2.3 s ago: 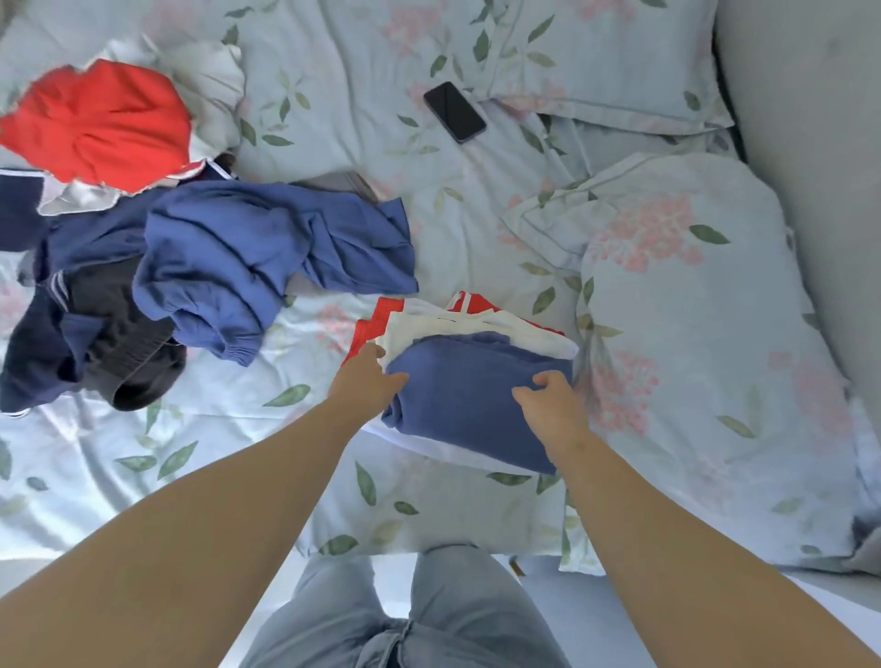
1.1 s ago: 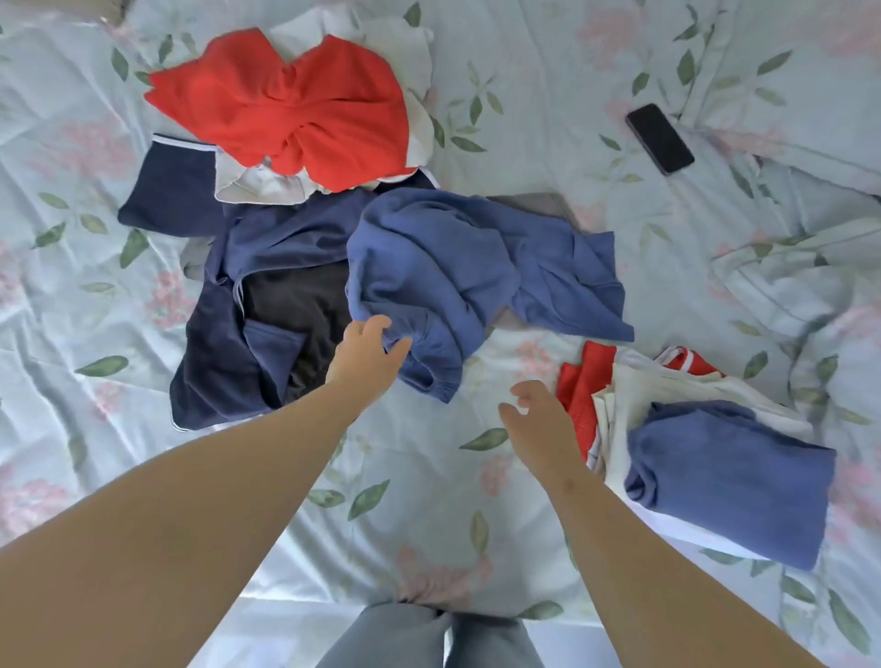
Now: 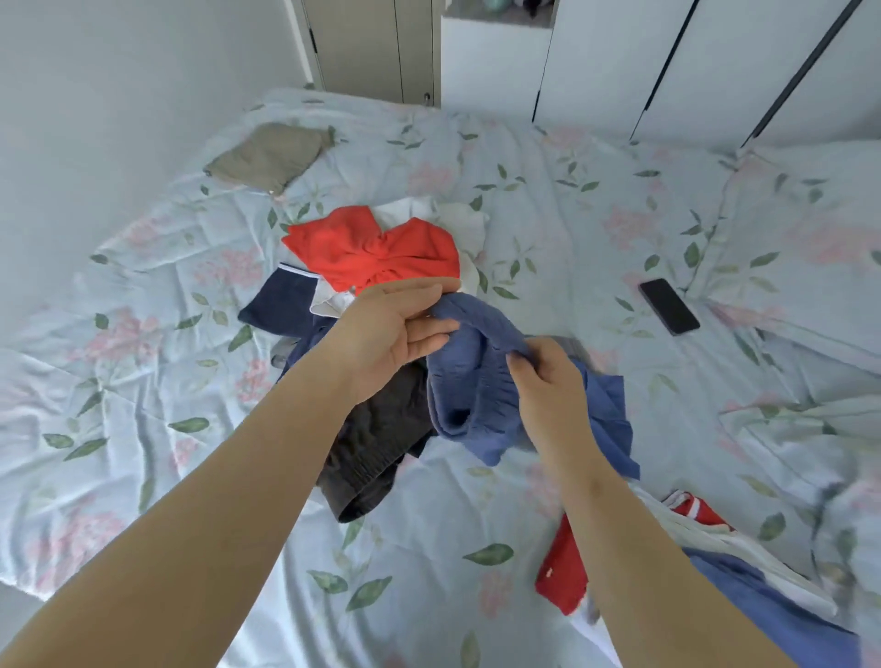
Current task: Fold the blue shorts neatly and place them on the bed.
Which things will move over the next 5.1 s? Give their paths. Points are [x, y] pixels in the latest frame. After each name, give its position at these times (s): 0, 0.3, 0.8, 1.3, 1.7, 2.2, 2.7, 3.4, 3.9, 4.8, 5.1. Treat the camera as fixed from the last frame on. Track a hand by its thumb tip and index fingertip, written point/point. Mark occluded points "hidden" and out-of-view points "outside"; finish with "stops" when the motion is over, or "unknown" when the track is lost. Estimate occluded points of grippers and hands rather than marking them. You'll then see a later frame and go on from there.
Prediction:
blue shorts: [496, 393] [540, 365] [426, 302] [447, 343] [457, 297] [431, 244] [412, 203] [444, 144] [467, 279] [389, 277] [409, 320]
left hand: [435, 290]/[460, 285] [444, 212]/[455, 169] outside [424, 192]/[404, 75] outside outside outside unknown
right hand: [510, 350]/[505, 360] [595, 210]/[573, 243] [590, 71]/outside [420, 1]/[404, 28] [600, 149]/[548, 135] outside outside unknown

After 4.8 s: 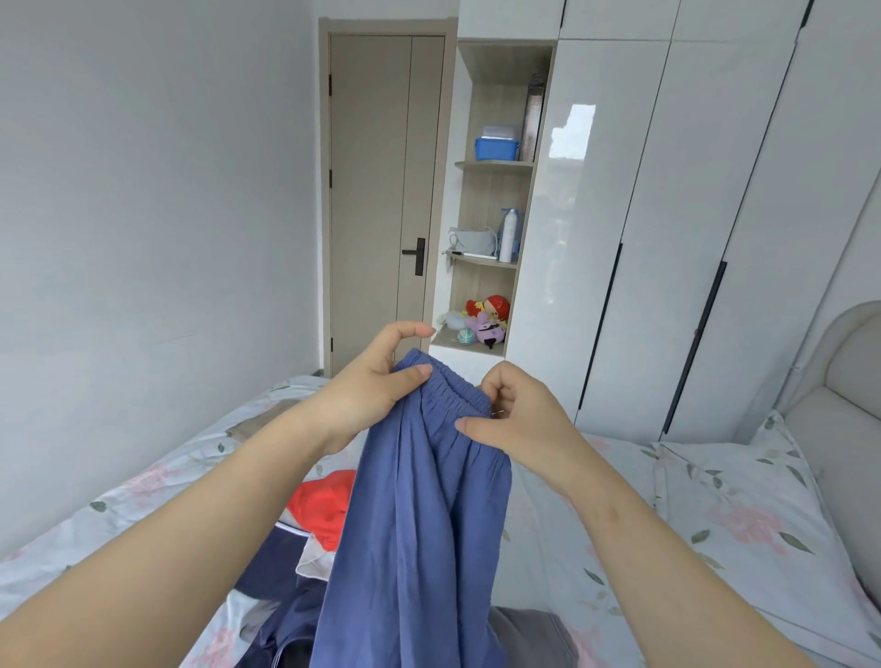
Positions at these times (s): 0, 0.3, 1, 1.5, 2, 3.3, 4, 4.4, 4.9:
blue shorts: [420, 523] [432, 555] [452, 639] [237, 624] [166, 592] [386, 534] [371, 592] [371, 524] outside
left hand: [428, 364]/[440, 336] [409, 385]/[427, 389] [402, 472]/[396, 427] [182, 375]/[221, 408] [145, 323]/[153, 371] [342, 290]/[332, 310] [380, 314]/[389, 329] [323, 292]/[330, 303] [325, 543]/[302, 570]
right hand: [456, 423]/[485, 408] [449, 443]/[479, 423] [480, 485]/[494, 456] [321, 411]/[310, 424] [261, 354]/[245, 376] [477, 335]/[509, 346] [509, 393]/[520, 394] [489, 388]/[493, 393] [436, 658]/outside

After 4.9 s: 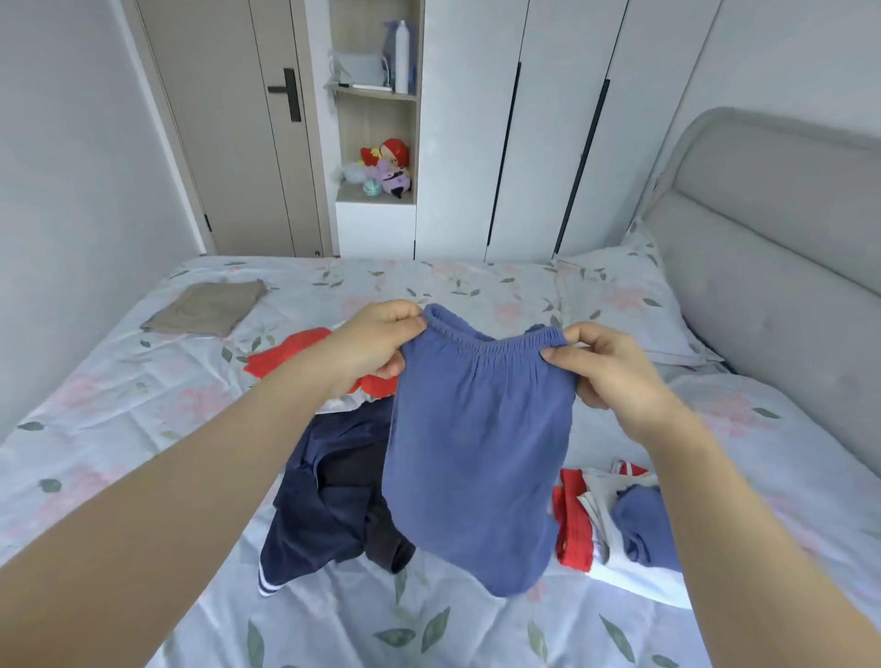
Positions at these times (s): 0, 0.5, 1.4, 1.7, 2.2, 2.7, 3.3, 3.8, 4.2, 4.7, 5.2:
blue shorts: [478, 448] [447, 532] [443, 547] [443, 541] [466, 523] [516, 438] [535, 390] [537, 377] [531, 413] [528, 449] [514, 542]
left hand: [418, 321]/[415, 337] [425, 434]/[433, 442] [395, 569]/[368, 550] [383, 569]/[371, 570] [411, 510]/[412, 486] [438, 360]/[447, 350] [497, 320]/[482, 280] [492, 309]/[495, 280] [484, 348]/[485, 335] [459, 386]/[443, 386] [470, 405]/[466, 410]
right hand: [542, 350]/[555, 356] [507, 459]/[512, 463] [449, 609]/[472, 626] [468, 598]/[469, 599] [529, 526]/[525, 517] [603, 374]/[597, 377] [627, 311]/[628, 305] [628, 298]/[641, 279] [626, 342]/[616, 335] [626, 390]/[632, 399] [595, 414]/[602, 425]

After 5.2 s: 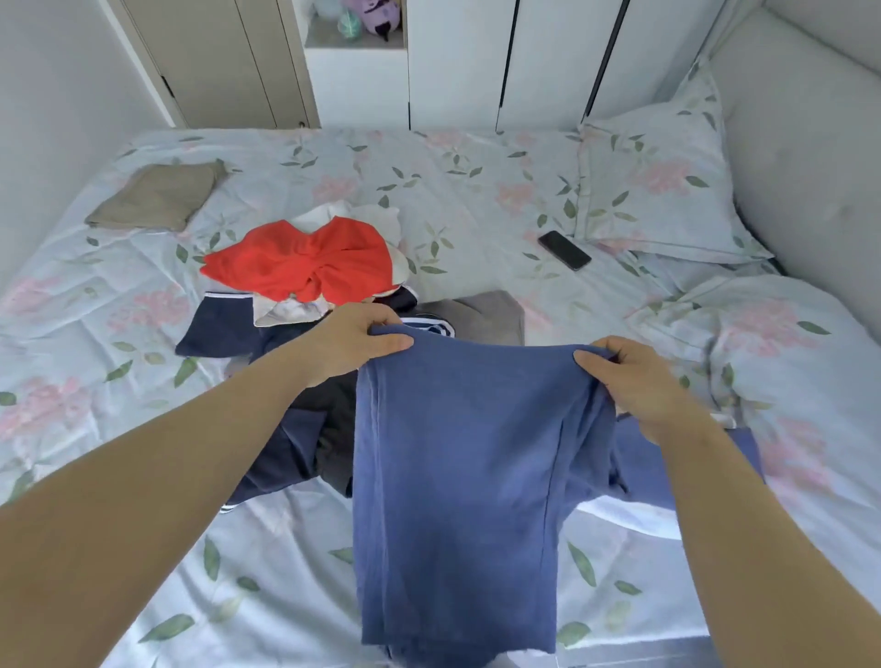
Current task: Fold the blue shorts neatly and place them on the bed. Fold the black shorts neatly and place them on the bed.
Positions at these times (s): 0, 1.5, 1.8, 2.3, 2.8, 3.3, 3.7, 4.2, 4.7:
blue shorts: [471, 482] [450, 520] [477, 505] [665, 459] [667, 443] stops
black shorts: [335, 434] [335, 434] [335, 434] [335, 434] [335, 434] [335, 434] [356, 408] [351, 398] [359, 404]
left hand: [408, 338]/[403, 345] [423, 498]/[415, 503] [450, 459]/[447, 452] [647, 417]/[628, 399] [591, 448]/[579, 437] [419, 460]/[411, 443] [354, 474]/[335, 449] [317, 444]/[330, 433] [319, 311]/[328, 302]
right hand: [577, 351]/[582, 367] [473, 521]/[475, 514] [520, 495]/[523, 481] [735, 449]/[743, 431] [687, 470]/[702, 453] [500, 461]/[504, 440] [409, 490]/[421, 472] [419, 466]/[427, 449] [421, 363]/[425, 333]

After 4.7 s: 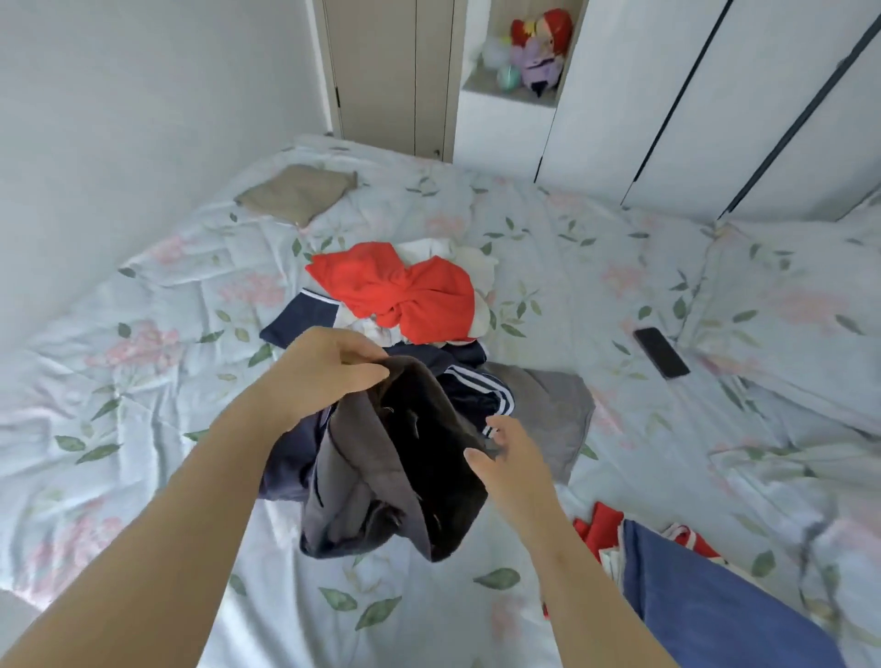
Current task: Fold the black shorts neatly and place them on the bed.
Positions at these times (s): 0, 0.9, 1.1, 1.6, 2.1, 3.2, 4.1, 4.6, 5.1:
black shorts: [392, 461] [426, 456] [429, 445] [451, 428] [459, 404] [442, 398] [448, 381] [461, 432] [446, 463]
left hand: [382, 370]/[394, 366] [344, 354]/[348, 353] [340, 353]/[338, 345] [360, 326]/[372, 295] [286, 262]/[308, 272] [301, 250]/[301, 247] [263, 200]/[262, 206] [386, 250]/[391, 263] [513, 351]/[499, 262]
right hand: [466, 449]/[480, 415] [593, 352]/[580, 354] [619, 336]/[612, 338] [725, 299]/[724, 317] [693, 315]/[679, 349] [646, 370]/[614, 326] [696, 318]/[708, 328] [608, 319]/[606, 329] [522, 350]/[497, 307]

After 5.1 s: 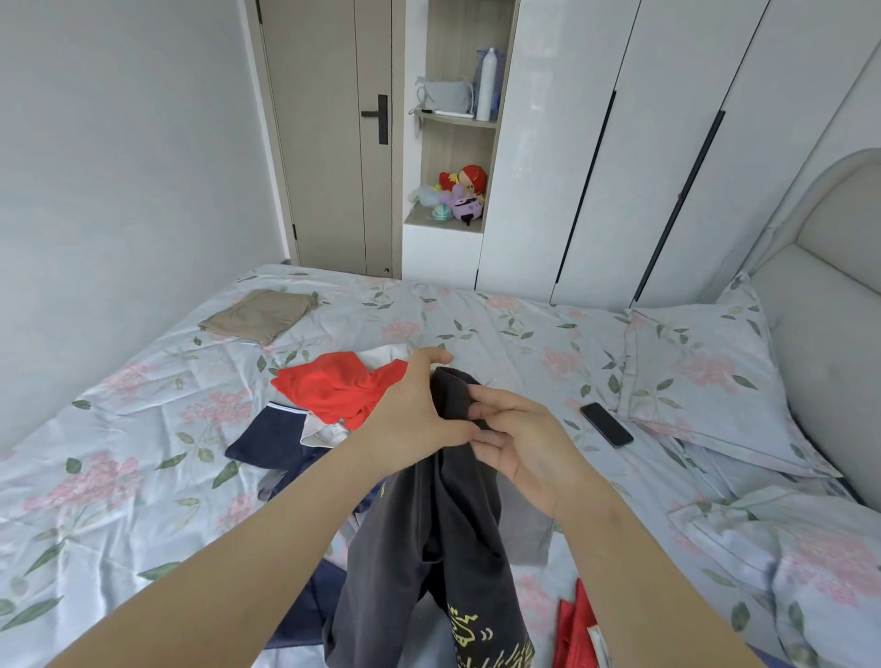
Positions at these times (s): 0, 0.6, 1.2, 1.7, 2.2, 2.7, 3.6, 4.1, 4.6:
black shorts: [429, 537] [406, 499] [412, 485] [469, 488] [471, 507] [481, 395] [447, 649] [449, 610] [447, 620]
left hand: [473, 422]/[454, 357] [411, 385]/[408, 331] [347, 354]/[339, 311] [359, 347]/[354, 316] [395, 374]/[403, 360] [394, 306]/[398, 275] outside [409, 595]/[407, 556] outside
right hand: [480, 422]/[457, 390] [466, 443]/[481, 412] [499, 399]/[521, 395] [521, 371]/[526, 343] [528, 385]/[523, 370] [567, 335]/[575, 309] outside [498, 606]/[499, 569] outside

